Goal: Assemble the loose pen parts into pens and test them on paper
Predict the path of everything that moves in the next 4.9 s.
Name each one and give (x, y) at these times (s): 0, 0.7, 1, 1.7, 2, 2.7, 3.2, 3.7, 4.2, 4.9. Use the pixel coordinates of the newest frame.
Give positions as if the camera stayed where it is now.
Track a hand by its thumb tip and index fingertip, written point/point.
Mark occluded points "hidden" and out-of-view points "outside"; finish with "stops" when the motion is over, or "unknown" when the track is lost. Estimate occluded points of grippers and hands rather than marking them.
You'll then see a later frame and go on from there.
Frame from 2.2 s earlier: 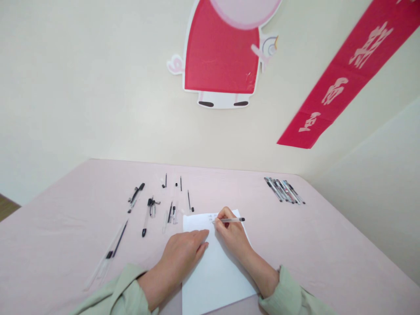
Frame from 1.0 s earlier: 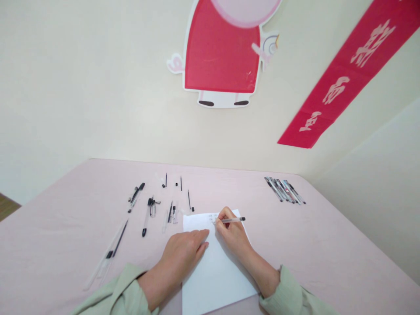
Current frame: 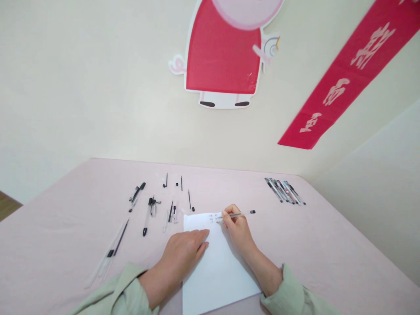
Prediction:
clear pen with black end: (236, 215) (236, 221) (230, 216) (226, 218) (225, 218) (230, 215) (231, 214) (227, 216) stops
clear pen cap: hidden hidden (195, 221) (198, 225) (200, 225) (201, 227) (201, 222) (193, 219) (206, 227) (206, 227)
left hand: (204, 242)/(207, 238) (199, 222)/(203, 225) (199, 222)/(202, 218) (207, 226)/(202, 225) (207, 227)/(210, 227) (204, 225)/(211, 225) (206, 224)/(202, 222) (202, 217)/(200, 221) (210, 227)/(211, 236) (210, 227)/(211, 238)

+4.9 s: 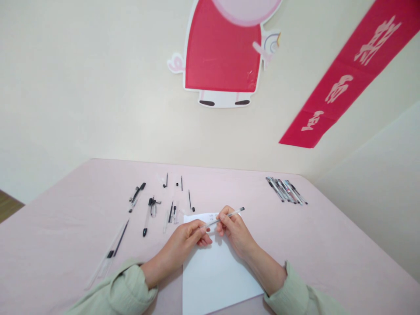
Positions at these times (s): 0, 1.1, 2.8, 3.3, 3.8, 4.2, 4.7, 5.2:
left hand: (210, 227)/(212, 238) (209, 229)/(210, 236) (207, 235)/(210, 242) (207, 236)/(210, 242) (207, 234)/(209, 241) (175, 196)/(174, 199) (174, 191)/(171, 190) (195, 204)/(194, 207)

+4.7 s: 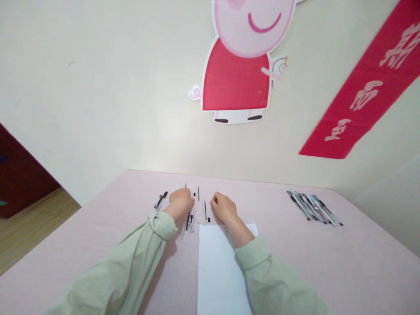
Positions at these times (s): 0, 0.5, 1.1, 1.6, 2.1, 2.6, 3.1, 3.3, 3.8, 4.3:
clear pen barrel: hidden (210, 202) (204, 201) (204, 201) (205, 218) (192, 205) (204, 211) (204, 211) (198, 210) (202, 211)
black ink refill: (199, 193) (199, 193) (199, 193) (203, 183) (221, 208) (220, 211) (212, 214) (211, 213) (206, 210) hidden
left hand: (191, 200)/(189, 199) (210, 214)/(210, 217) (208, 215)/(206, 219) (207, 213)/(206, 218) (212, 214)/(209, 216) (203, 203)/(202, 207) (214, 212)/(211, 213) (213, 212)/(211, 213) (205, 206)/(203, 209) (214, 213)/(212, 214)
right hand: (214, 201)/(214, 203) (215, 201)/(214, 203) (198, 200)/(200, 197) (201, 188)/(202, 192) (224, 214)/(222, 212) (226, 215)/(222, 216) (222, 219)/(216, 214) (223, 221)/(217, 210) (227, 212)/(226, 211) (221, 218)/(218, 214)

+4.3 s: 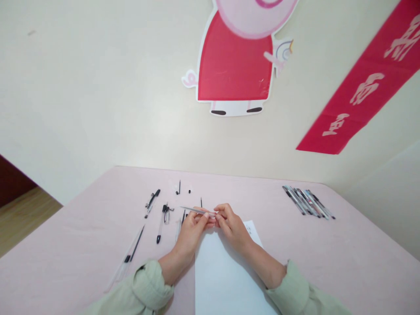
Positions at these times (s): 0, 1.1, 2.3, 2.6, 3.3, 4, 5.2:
small black pen end plug: (190, 192) hidden (216, 217) stops
right hand: (218, 217)/(215, 213) (197, 188)/(196, 188) (216, 218)/(218, 216) (215, 219)/(216, 217) (217, 217)/(215, 216) (216, 217)/(214, 218) (216, 217)/(218, 226)

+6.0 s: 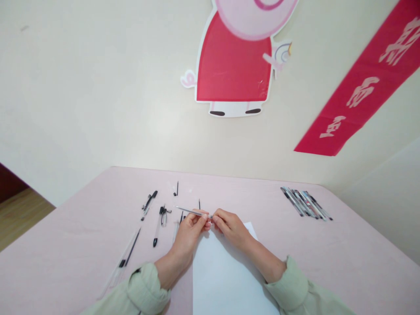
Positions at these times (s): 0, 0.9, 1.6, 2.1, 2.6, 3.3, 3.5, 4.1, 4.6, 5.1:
clear pen barrel: (192, 212) (193, 211) (193, 212) (193, 212) (193, 212) (196, 211) (210, 218) (229, 208) (231, 208) (235, 206)
small black pen end plug: (211, 217) (211, 217) (212, 217) (211, 216) (212, 217) (213, 221) (218, 237) (241, 217) (241, 216) (248, 212)
clear pen cap: (190, 189) (190, 189) (190, 189) (190, 189) (190, 189) (190, 189) (190, 189) hidden hidden (227, 255)
left hand: (209, 214)/(207, 214) (209, 214)/(207, 214) (209, 213)/(207, 214) (209, 214)/(208, 215) (209, 214)/(208, 215) (210, 214)/(209, 221) (219, 223)/(212, 235) (204, 203)/(204, 208) (192, 190)/(192, 189) (223, 259)/(223, 256)
right hand: (214, 218)/(216, 226) (214, 219)/(215, 224) (215, 218)/(215, 225) (213, 220)/(214, 221) (214, 220)/(214, 223) (217, 214)/(215, 219) (216, 221)/(205, 209) (225, 203)/(219, 201) (227, 201)/(219, 201) (229, 199)/(223, 201)

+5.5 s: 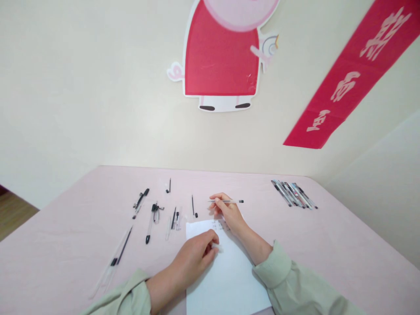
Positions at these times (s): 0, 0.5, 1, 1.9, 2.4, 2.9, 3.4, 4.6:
clear pen barrel: (225, 201) (229, 217) (226, 219) (225, 219) (226, 219) (225, 219) (229, 219) (231, 216)
small black pen end plug: (241, 201) (244, 214) (239, 216) (237, 215) (239, 215) (238, 216) (243, 216) (249, 214)
clear pen cap: (217, 248) (214, 250) (214, 250) (214, 249) (215, 249) (215, 249) (214, 250) (200, 225)
left hand: (215, 251)/(218, 249) (209, 254)/(216, 248) (211, 252)/(214, 248) (208, 252)/(214, 248) (208, 252)/(214, 248) (208, 252)/(214, 247) (207, 252)/(214, 246) (203, 225)/(207, 217)
right hand: (216, 198)/(212, 200) (216, 217)/(218, 220) (214, 219)/(215, 223) (213, 220)/(214, 224) (214, 220)/(216, 224) (215, 220)/(216, 224) (216, 219)/(217, 222) (220, 212)/(223, 218)

